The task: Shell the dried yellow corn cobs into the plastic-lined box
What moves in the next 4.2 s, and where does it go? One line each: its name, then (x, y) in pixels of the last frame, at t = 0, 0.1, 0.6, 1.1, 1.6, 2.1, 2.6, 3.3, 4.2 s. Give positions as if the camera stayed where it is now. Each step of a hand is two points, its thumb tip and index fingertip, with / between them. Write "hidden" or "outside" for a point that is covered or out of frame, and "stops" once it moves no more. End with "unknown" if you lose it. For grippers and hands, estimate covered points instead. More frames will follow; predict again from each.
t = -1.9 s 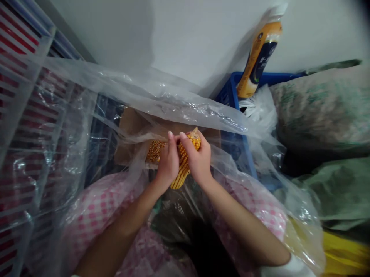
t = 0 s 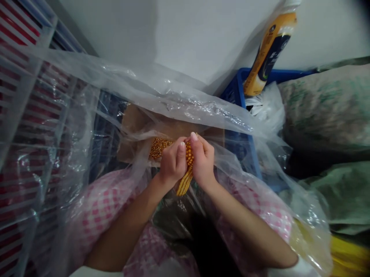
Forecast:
dried yellow corn cob: (187, 165) (187, 165) (194, 165) (192, 169) (192, 172) (192, 171) (189, 172) (187, 171) (193, 160)
left hand: (183, 144)/(194, 146) (185, 145)/(195, 145) (201, 153)/(202, 147) (193, 150)/(199, 150) (192, 150)/(196, 146) unknown
right hand: (192, 136)/(193, 152) (193, 136)/(193, 152) (206, 120)/(197, 138) (200, 122)/(191, 140) (197, 123)/(186, 143) (196, 123)/(184, 143) (192, 124)/(183, 143) (187, 128)/(185, 146) (198, 123)/(195, 139)

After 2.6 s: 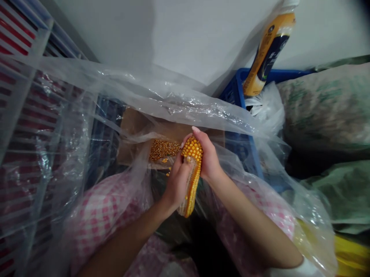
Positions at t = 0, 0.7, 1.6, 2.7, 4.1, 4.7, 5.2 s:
dried yellow corn cob: (191, 175) (189, 175) (194, 163) (191, 168) (189, 150) stops
left hand: (189, 161)/(194, 149) (184, 155)/(192, 150) (195, 147)/(194, 151) (193, 145)/(199, 141) (204, 144)/(197, 138) (202, 147)/(191, 141) (202, 147)/(191, 142)
right hand: (193, 127)/(185, 146) (188, 130)/(186, 148) (199, 125)/(196, 141) (198, 122)/(194, 138) (199, 129)/(194, 119) (201, 130)/(199, 126) (203, 131)/(199, 126)

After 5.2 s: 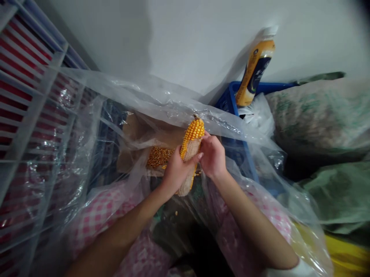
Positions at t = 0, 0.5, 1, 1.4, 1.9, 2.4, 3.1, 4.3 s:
dried yellow corn cob: (190, 157) (190, 158) (190, 158) (189, 160) (188, 162) stops
left hand: (201, 154)/(191, 149) (201, 155)/(190, 150) (200, 157)/(189, 150) (201, 155)/(191, 150) (197, 158)/(187, 148) (199, 162)/(186, 147) (198, 166)/(183, 147) (199, 168)/(182, 146)
right hand: (202, 140)/(198, 134) (201, 143)/(198, 136) (198, 142)/(196, 137) (198, 143)/(194, 135) (190, 136)/(191, 142) (194, 133)/(191, 143) (186, 136)/(190, 148) (192, 133)/(185, 141)

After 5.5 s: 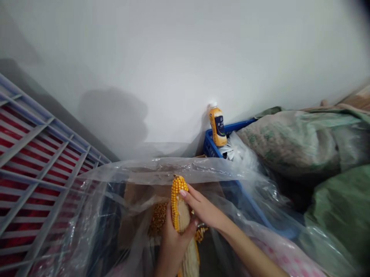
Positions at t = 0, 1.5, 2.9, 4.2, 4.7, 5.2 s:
right hand: (181, 191)/(173, 193) (180, 193)/(174, 187) (179, 192)/(178, 196) (183, 189)/(182, 192) (187, 182)/(177, 189) (182, 191)/(177, 186)

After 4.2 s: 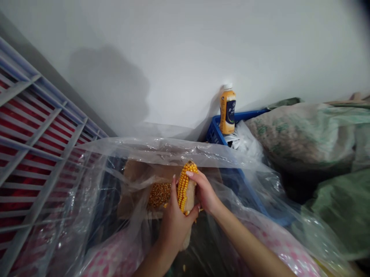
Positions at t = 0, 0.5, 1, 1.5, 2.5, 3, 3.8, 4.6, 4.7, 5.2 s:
dried yellow corn cob: (186, 205) (187, 207) (187, 206) (187, 207) (188, 210) (189, 210) stops
left hand: (194, 203)/(175, 178) (196, 200)/(178, 178) (196, 203)/(179, 180) (197, 202)/(178, 180) (199, 202)/(187, 189) (200, 203)/(188, 192) (200, 203)/(190, 195) (203, 204)/(191, 193) stops
right hand: (187, 172)/(185, 175) (192, 165)/(180, 171) (187, 174)/(181, 168) (190, 172)/(181, 168) (193, 167)/(182, 167) (189, 173)/(182, 166) (193, 169)/(183, 162) (190, 171)/(185, 162) (190, 172)/(186, 162) (193, 167)/(186, 165)

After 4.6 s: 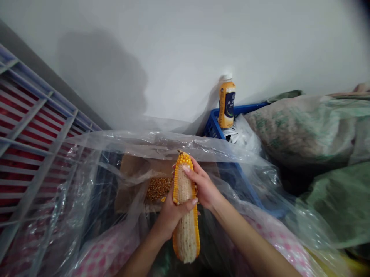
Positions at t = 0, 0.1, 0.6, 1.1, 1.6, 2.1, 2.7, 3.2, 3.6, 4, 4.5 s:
dried yellow corn cob: (186, 207) (185, 206) (186, 206) (187, 207) (187, 207) (187, 206) (186, 204) (185, 203) (184, 201) stops
left hand: (198, 198)/(187, 187) (197, 198)/(188, 186) (198, 198)/(188, 188) (199, 198)/(190, 190) (200, 199)/(190, 186) (199, 199)/(190, 186) (198, 198)/(187, 182) (196, 198)/(184, 181) stops
right hand: (185, 165)/(181, 156) (185, 166)/(181, 156) (188, 161)/(181, 159) (190, 158)/(183, 162) (190, 158)/(182, 166) (188, 160)/(181, 163) (186, 159)/(181, 168) (182, 164)/(183, 169) (184, 161)/(184, 169) (188, 158)/(183, 168) (188, 159)/(182, 164)

